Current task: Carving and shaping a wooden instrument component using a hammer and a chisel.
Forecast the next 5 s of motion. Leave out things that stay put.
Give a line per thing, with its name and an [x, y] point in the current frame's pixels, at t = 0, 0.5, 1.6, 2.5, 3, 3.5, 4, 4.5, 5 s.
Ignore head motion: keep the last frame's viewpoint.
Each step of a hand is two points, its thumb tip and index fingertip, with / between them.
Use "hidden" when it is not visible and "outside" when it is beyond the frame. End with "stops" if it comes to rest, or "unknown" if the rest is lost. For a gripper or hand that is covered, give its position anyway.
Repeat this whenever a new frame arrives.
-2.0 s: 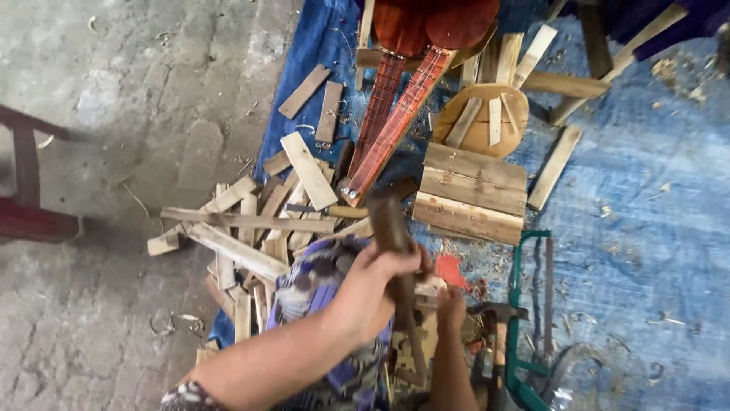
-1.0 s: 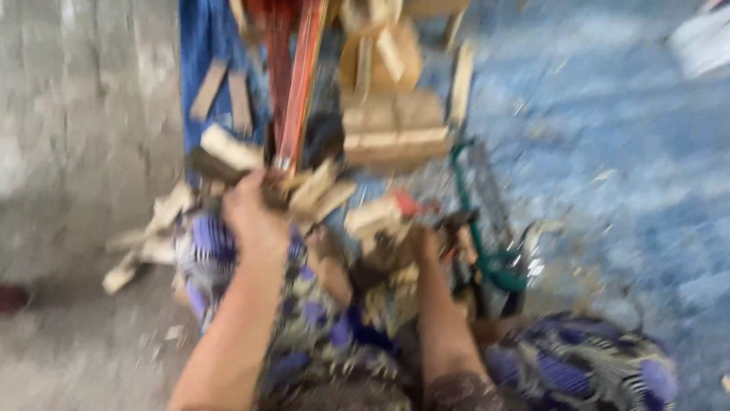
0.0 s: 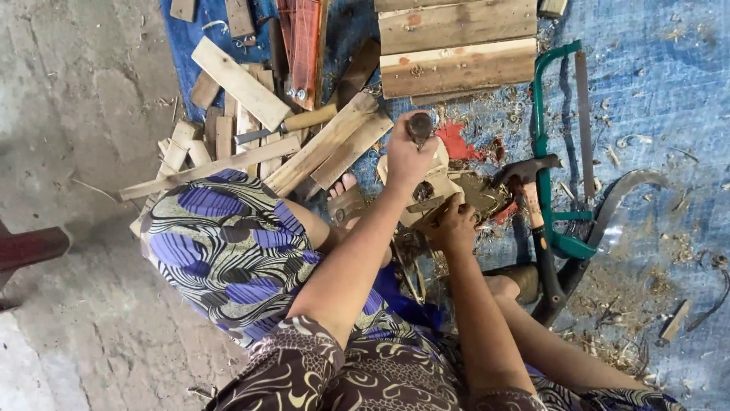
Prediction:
wooden-handled chisel: [419, 131] [426, 126] [444, 136] [448, 139] [439, 132] [443, 135] [440, 145] [439, 151] [437, 156]
claw hammer: [536, 217] [536, 217] [536, 217] [536, 217] [536, 217] [536, 217] [529, 229] [517, 211] [496, 251]
carved pale wooden instrument body: [424, 188] [422, 187] [421, 189] [422, 190] [421, 191] [421, 192] [419, 204] stops
left hand: [432, 139]/[426, 119] [435, 141]/[445, 118] [446, 151]/[458, 130] [444, 153]/[460, 128] [440, 147]/[450, 118] [442, 148]/[454, 125] [440, 157]/[452, 139] [441, 168]/[449, 151] [442, 166]/[451, 138]
right hand: [416, 226]/[461, 193] [418, 225]/[458, 192] [418, 228]/[458, 194] [419, 228]/[459, 195] [420, 229]/[459, 196] [420, 230]/[458, 196] [505, 230]/[534, 225] [506, 231]/[518, 231] [469, 232]/[469, 250]

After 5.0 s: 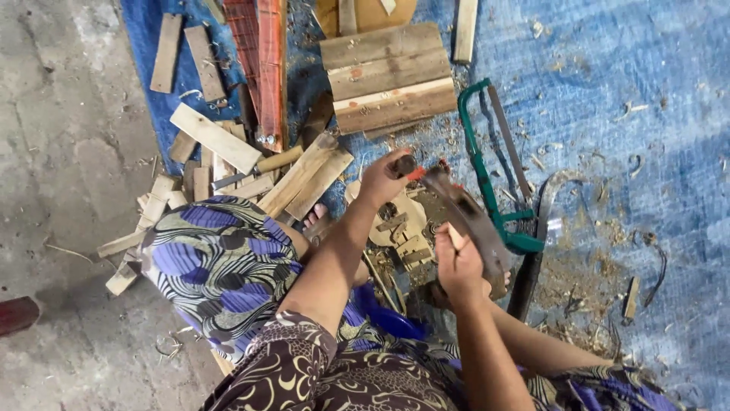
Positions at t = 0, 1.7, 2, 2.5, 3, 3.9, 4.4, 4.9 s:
wooden-handled chisel: [403, 168] [401, 173] [400, 172] [404, 174] [403, 173] [410, 172] [424, 158] [422, 164]
claw hammer: [459, 235] [430, 218] [469, 241] [457, 230] [442, 217] [433, 226] [470, 206] [495, 221]
left hand: [408, 176]/[412, 151] [405, 185]/[407, 162] [403, 182]/[407, 161] [408, 182]/[414, 157] [406, 184]/[415, 162] [417, 186]/[421, 163] [427, 167]/[430, 140] [416, 170]/[433, 146]
right hand: [436, 226]/[440, 243] [421, 226]/[427, 218] [441, 242]/[447, 230] [435, 231]/[444, 219] [428, 215]/[437, 214] [424, 234]/[436, 240] [456, 215]/[465, 211] [479, 218]/[469, 224]

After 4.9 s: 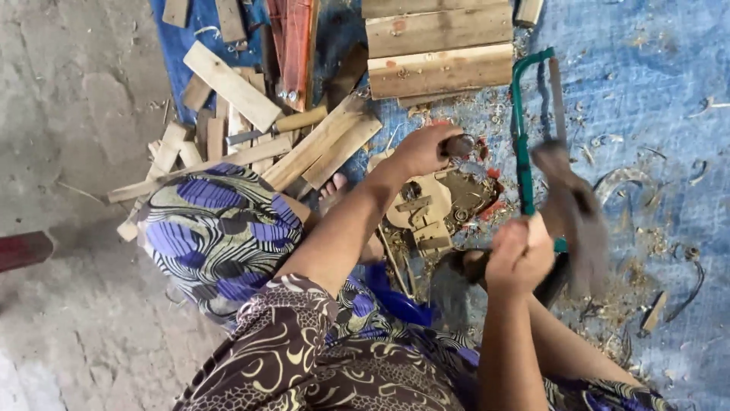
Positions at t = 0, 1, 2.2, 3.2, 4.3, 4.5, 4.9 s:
wooden-handled chisel: [454, 147] [429, 173] [429, 124] [444, 125] [445, 126] [449, 138] [423, 115]
claw hammer: [538, 232] [456, 212] [457, 214] [457, 215] [514, 202] [519, 209] [484, 201]
left hand: [446, 153]/[468, 128] [437, 187]/[439, 187] [441, 143]/[438, 112] [446, 142]/[453, 121] [449, 148]/[457, 114] [450, 152]/[460, 130] [442, 141]/[429, 114]
right hand: [515, 221]/[501, 225] [447, 217]/[455, 224] [446, 219]/[452, 226] [448, 221]/[451, 226] [507, 208]/[487, 221] [506, 206]/[485, 219] [481, 206]/[473, 211]

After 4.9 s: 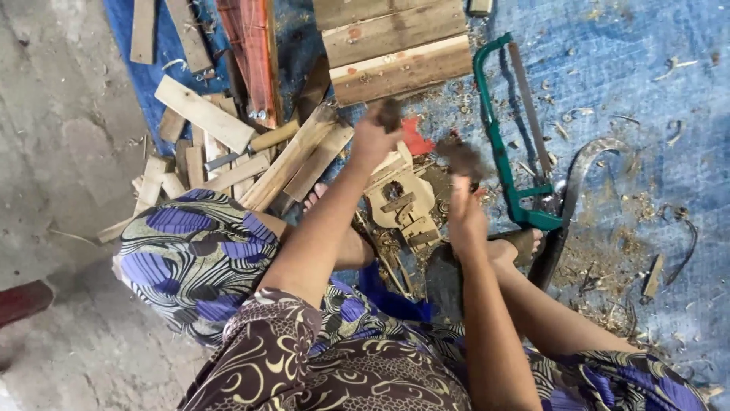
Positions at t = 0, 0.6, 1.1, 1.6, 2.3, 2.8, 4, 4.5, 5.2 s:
wooden-handled chisel: [389, 118] [391, 127] [400, 131] [404, 133] [413, 141] [415, 149] [419, 177] [417, 208] [376, 123]
claw hammer: [461, 192] [433, 214] [434, 213] [435, 213] [438, 210] [528, 260] [480, 200] stops
left hand: [411, 140]/[395, 116] [408, 135]/[389, 116] [414, 143]/[396, 116] [418, 147]/[403, 123] [426, 148]/[417, 133] [423, 160]/[416, 141] [422, 185]/[416, 167] [425, 211]/[416, 205] [387, 135]/[373, 118]
right hand: [457, 197]/[453, 204] [427, 211]/[436, 223] [428, 211]/[435, 223] [430, 212]/[436, 221] [432, 209]/[438, 219] [519, 258]/[490, 235] [486, 199]/[462, 218] [489, 198]/[466, 218] [490, 199]/[467, 215]

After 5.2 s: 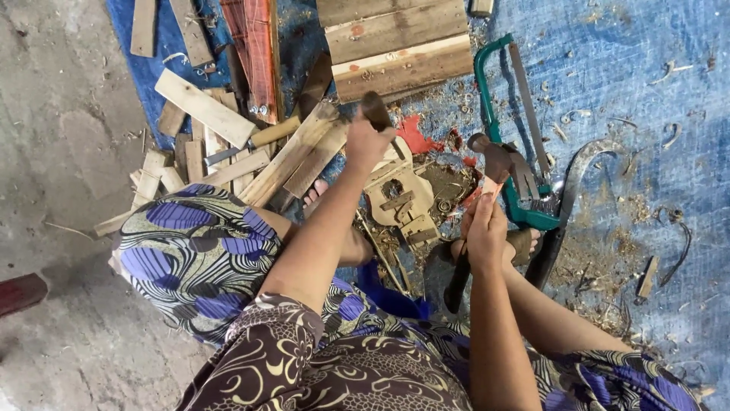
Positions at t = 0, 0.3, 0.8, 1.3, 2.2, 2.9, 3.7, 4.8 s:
wooden-handled chisel: [380, 120] [394, 122] [399, 120] [406, 136] [409, 150] [358, 151] [380, 148] [411, 149]
claw hammer: [487, 196] [488, 197] [485, 196] [480, 193] [441, 201] [431, 210] [432, 214] [481, 243]
left hand: [391, 131]/[377, 115] [404, 137]/[390, 114] [408, 137]/[398, 116] [418, 152]/[415, 125] [417, 164]/[419, 141] [380, 149]/[364, 146] [399, 152]/[387, 144] [418, 158]/[410, 144]
right hand: [494, 197]/[470, 212] [493, 198]/[471, 213] [490, 197]/[468, 213] [483, 196]/[463, 213] [432, 199]/[441, 196] [428, 205]/[433, 222] [428, 208]/[432, 223] [479, 243]/[459, 223]

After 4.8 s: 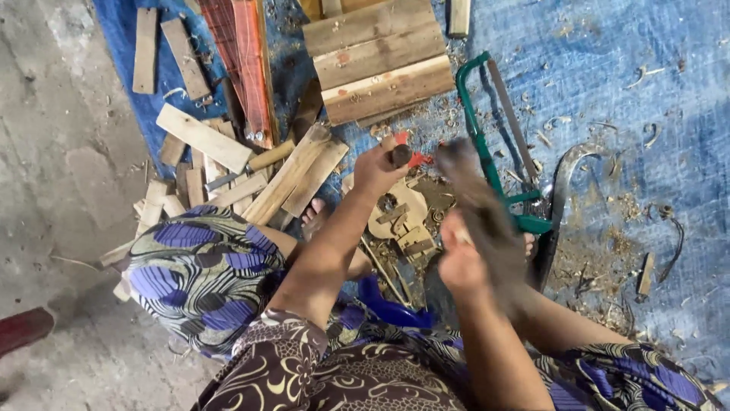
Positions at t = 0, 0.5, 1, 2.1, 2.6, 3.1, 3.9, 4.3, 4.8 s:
wooden-handled chisel: [398, 156] [400, 161] [398, 195] [381, 150] [402, 151] [398, 160] [385, 153] [391, 154] [393, 155]
claw hammer: [465, 237] [443, 216] [438, 225] [433, 226] [460, 210] [436, 206] [463, 203] stops
left hand: [406, 164]/[397, 152] [407, 167]/[396, 156] [405, 204]/[403, 207] [392, 162]/[393, 147] [408, 167]/[406, 153] [403, 165]/[404, 149] [402, 164]/[391, 153] [404, 165]/[395, 152] [406, 166]/[398, 153]
right hand: [463, 237]/[444, 220] [436, 211]/[437, 199] [432, 219]/[442, 235] [429, 220]/[434, 234] [456, 205]/[441, 214] [435, 205]/[431, 209] [465, 199]/[448, 223] stops

